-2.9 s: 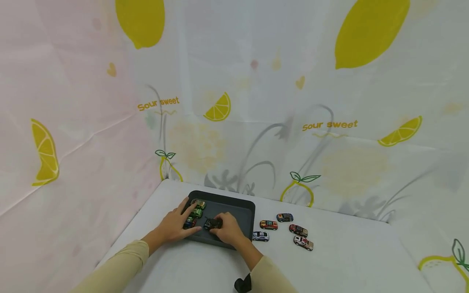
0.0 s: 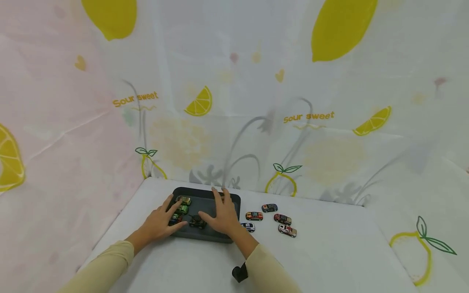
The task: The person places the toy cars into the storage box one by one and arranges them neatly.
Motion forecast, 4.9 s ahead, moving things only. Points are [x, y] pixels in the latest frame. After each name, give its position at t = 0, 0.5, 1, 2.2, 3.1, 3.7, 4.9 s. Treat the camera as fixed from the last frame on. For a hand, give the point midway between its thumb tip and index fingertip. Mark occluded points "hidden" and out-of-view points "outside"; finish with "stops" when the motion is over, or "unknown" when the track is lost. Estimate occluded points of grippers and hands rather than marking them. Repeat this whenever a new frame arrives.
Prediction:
white and blue toy car: [248, 227] [248, 227] [248, 227] [246, 228] [252, 214] [231, 207] [204, 207]
right hand: [202, 201] [240, 196] [253, 205] [240, 231] [248, 219] [228, 211] [201, 210]

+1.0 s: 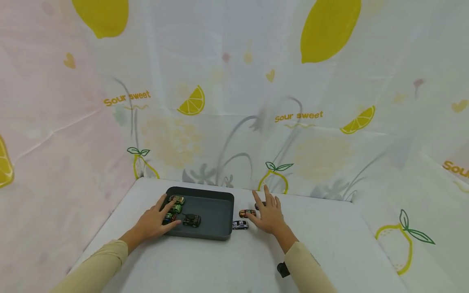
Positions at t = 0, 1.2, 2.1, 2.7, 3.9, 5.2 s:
white and blue toy car: [240, 225] [239, 225] [245, 212] [225, 205] [198, 205] [194, 209]
right hand: [246, 202] [233, 228] [242, 217] [221, 209] [194, 209] [193, 212]

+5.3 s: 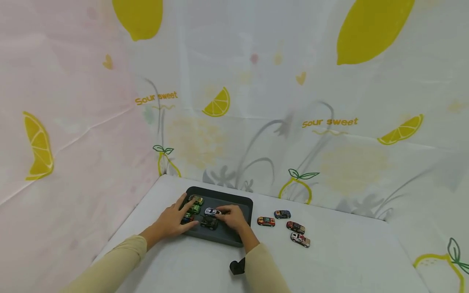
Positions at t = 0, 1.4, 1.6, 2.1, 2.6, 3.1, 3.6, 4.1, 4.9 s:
dark blue toy car with orange markings: [282, 214] [282, 214] [282, 214] [282, 214] [282, 214] [282, 214] [282, 214] [275, 214] [272, 207]
right hand: [211, 214] [216, 199] [228, 196] [278, 201] [304, 210] [308, 213] [284, 211] [274, 216] [266, 209]

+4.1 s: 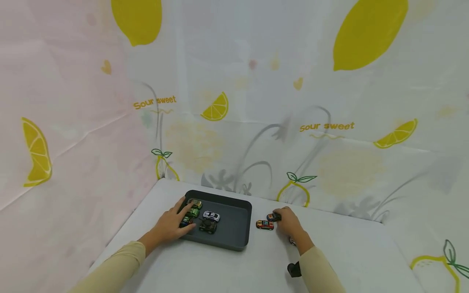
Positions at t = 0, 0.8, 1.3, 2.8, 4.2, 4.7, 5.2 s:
dark blue toy car with orange markings: [274, 217] [271, 210] [267, 211] [233, 197] [216, 207] stops
right hand: [273, 218] [264, 212] [264, 214] [229, 199] [215, 208] stops

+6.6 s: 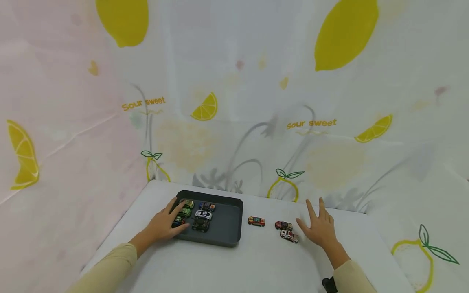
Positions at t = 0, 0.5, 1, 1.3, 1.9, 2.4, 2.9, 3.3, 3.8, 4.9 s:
white and red toy car: [289, 236] [289, 236] [289, 236] [289, 236] [289, 236] [287, 236] [282, 237] [278, 236] [274, 226] [244, 215]
right hand: [300, 210] [297, 217] [294, 222] [292, 224] [286, 240] [287, 245] [279, 241] [276, 241] [272, 231] [241, 219]

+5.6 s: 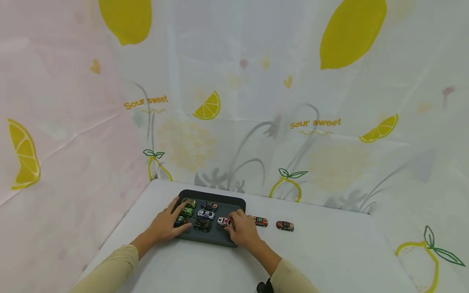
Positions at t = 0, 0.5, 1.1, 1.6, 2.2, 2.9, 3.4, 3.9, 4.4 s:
right hand: [222, 224] [219, 228] [219, 228] [219, 228] [218, 222] [261, 214] [278, 217] [277, 223] [276, 222]

